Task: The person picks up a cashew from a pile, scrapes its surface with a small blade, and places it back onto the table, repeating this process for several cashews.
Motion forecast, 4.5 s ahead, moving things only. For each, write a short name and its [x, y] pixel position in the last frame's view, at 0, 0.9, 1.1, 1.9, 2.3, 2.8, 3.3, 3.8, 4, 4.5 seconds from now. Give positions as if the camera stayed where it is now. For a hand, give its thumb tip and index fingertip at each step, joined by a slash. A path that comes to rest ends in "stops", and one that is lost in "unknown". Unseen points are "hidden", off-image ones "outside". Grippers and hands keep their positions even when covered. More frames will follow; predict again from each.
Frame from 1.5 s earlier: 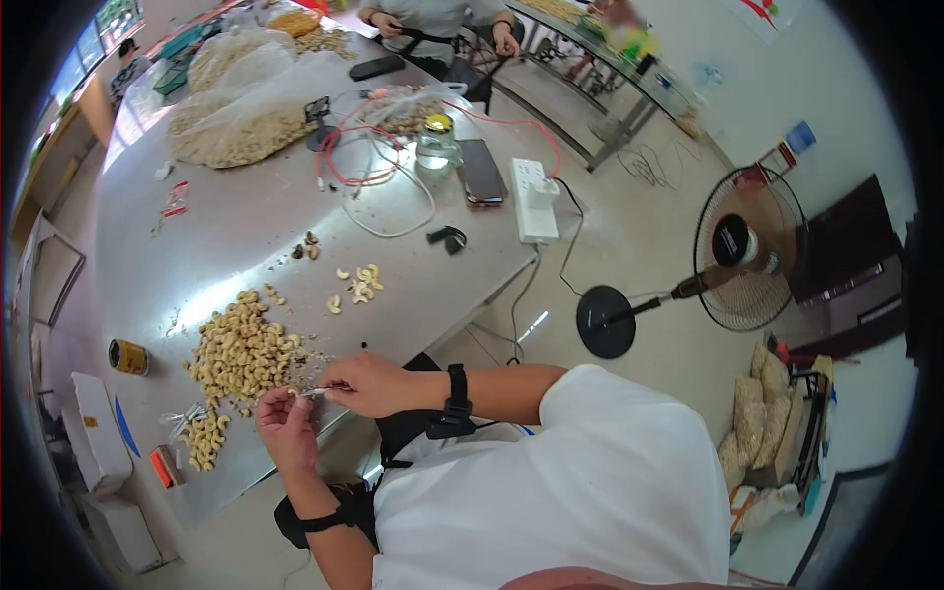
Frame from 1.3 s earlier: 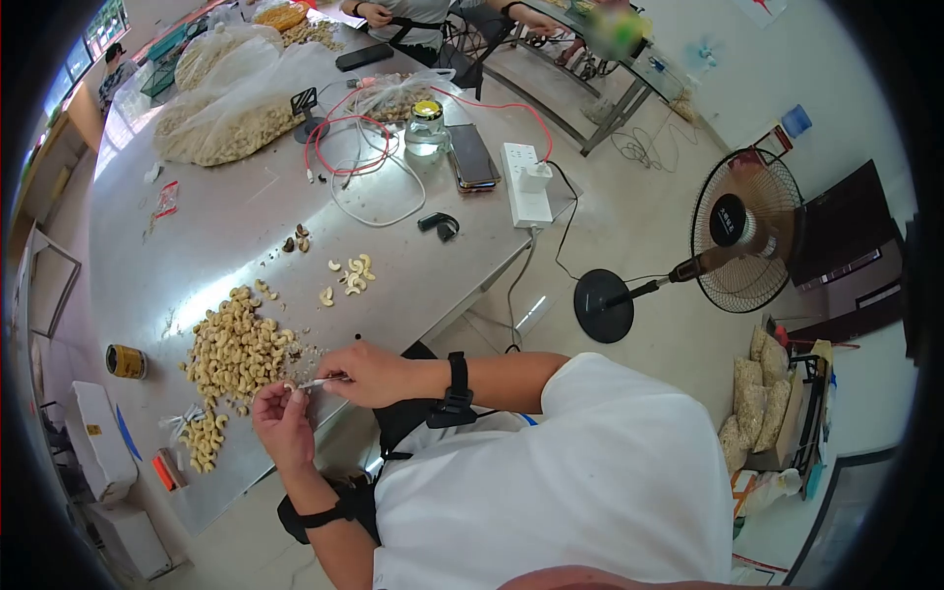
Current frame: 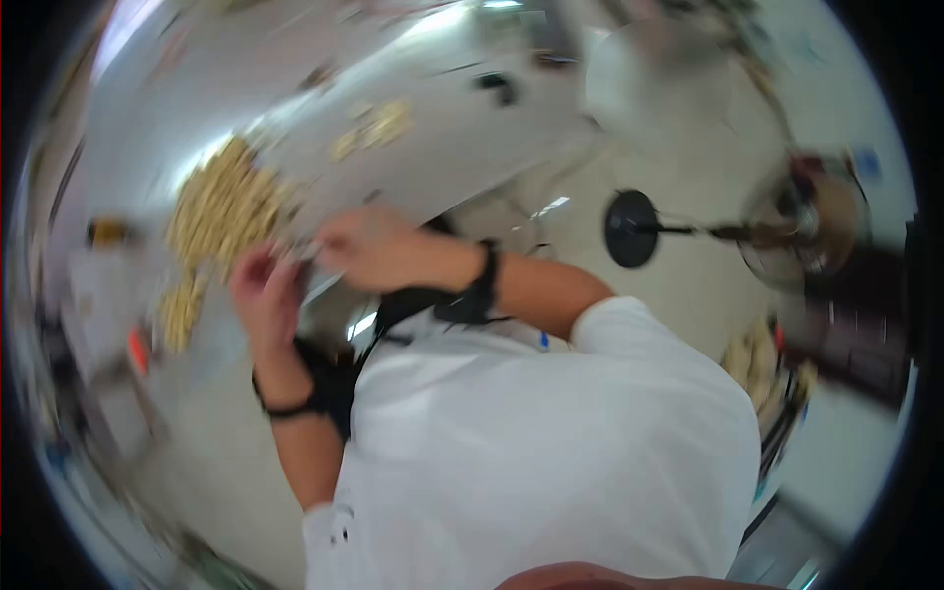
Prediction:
small metal scraping blade: [310, 248] [297, 255] [296, 234] [317, 223] [319, 222] [316, 237] [306, 253] [300, 259] stops
right hand: [320, 258]/[328, 254] [306, 258]/[305, 250] [301, 248]/[304, 241] [334, 235]/[329, 239] [334, 234]/[331, 238] [330, 248]/[330, 250] [319, 265]/[317, 261] [310, 270]/[310, 262] [306, 266]/[304, 257] [304, 262]/[304, 253]

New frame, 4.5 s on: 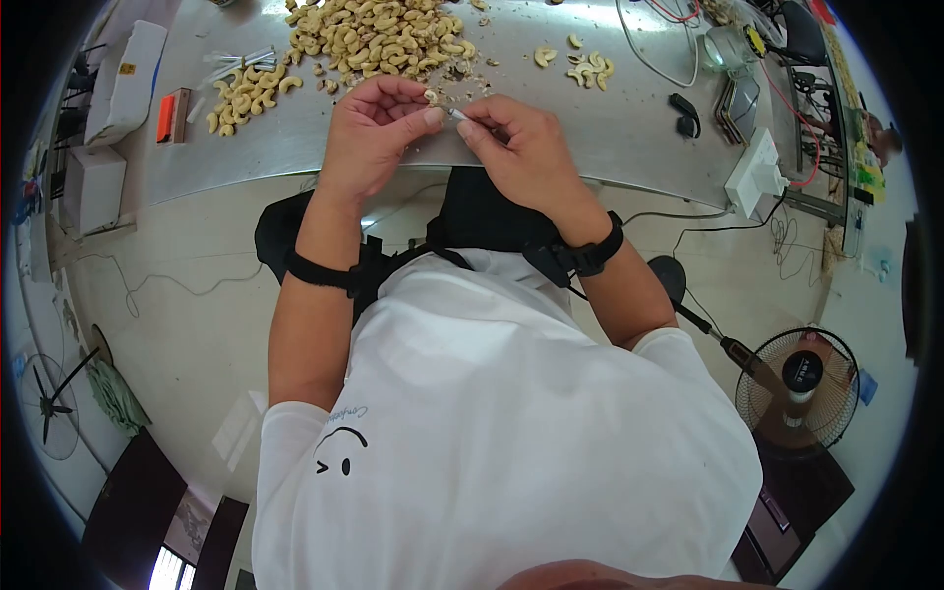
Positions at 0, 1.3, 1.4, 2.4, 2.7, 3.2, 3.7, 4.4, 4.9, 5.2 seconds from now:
left hand: [427, 112]/[421, 89] [420, 113]/[416, 93] [421, 113]/[419, 93] [417, 113]/[412, 96] [415, 114]/[410, 102] stops

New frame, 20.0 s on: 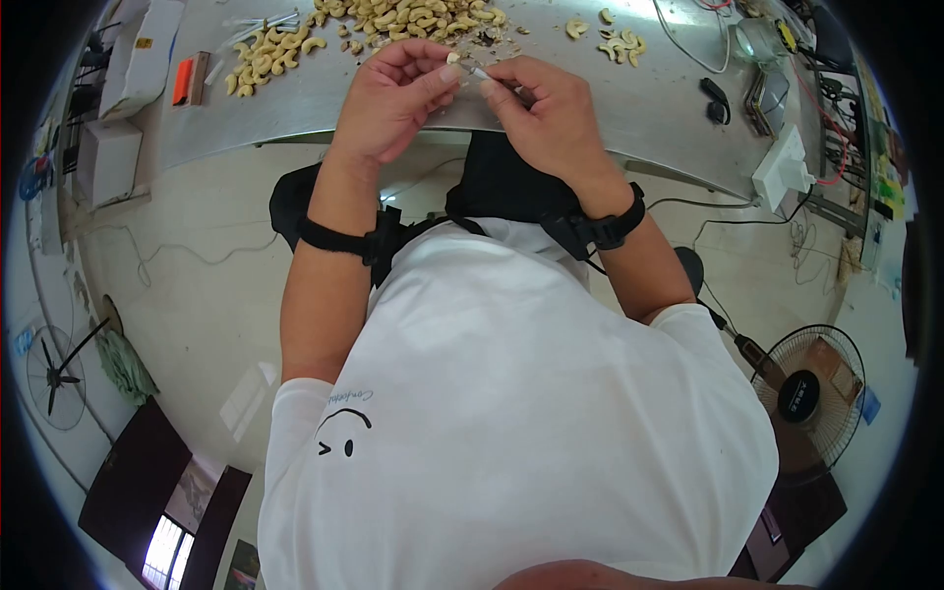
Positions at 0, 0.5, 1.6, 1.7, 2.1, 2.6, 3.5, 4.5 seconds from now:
cashew nut: [453, 59] [453, 58] [452, 61] [452, 61] [453, 63] [457, 65] [462, 72] [464, 75]
left hand: [441, 71]/[446, 54] [446, 68]/[446, 53] [446, 72]/[448, 57] [444, 72]/[447, 58] [445, 75]/[450, 57] [453, 77]/[452, 60] [461, 82]/[454, 61] [466, 88]/[455, 68]
right hand: [488, 86]/[490, 76] [490, 83]/[489, 74] [494, 89]/[494, 81] [491, 88]/[491, 80] [495, 87]/[497, 79] [499, 82]/[501, 74] [501, 85]/[503, 77] [507, 89]/[509, 81]

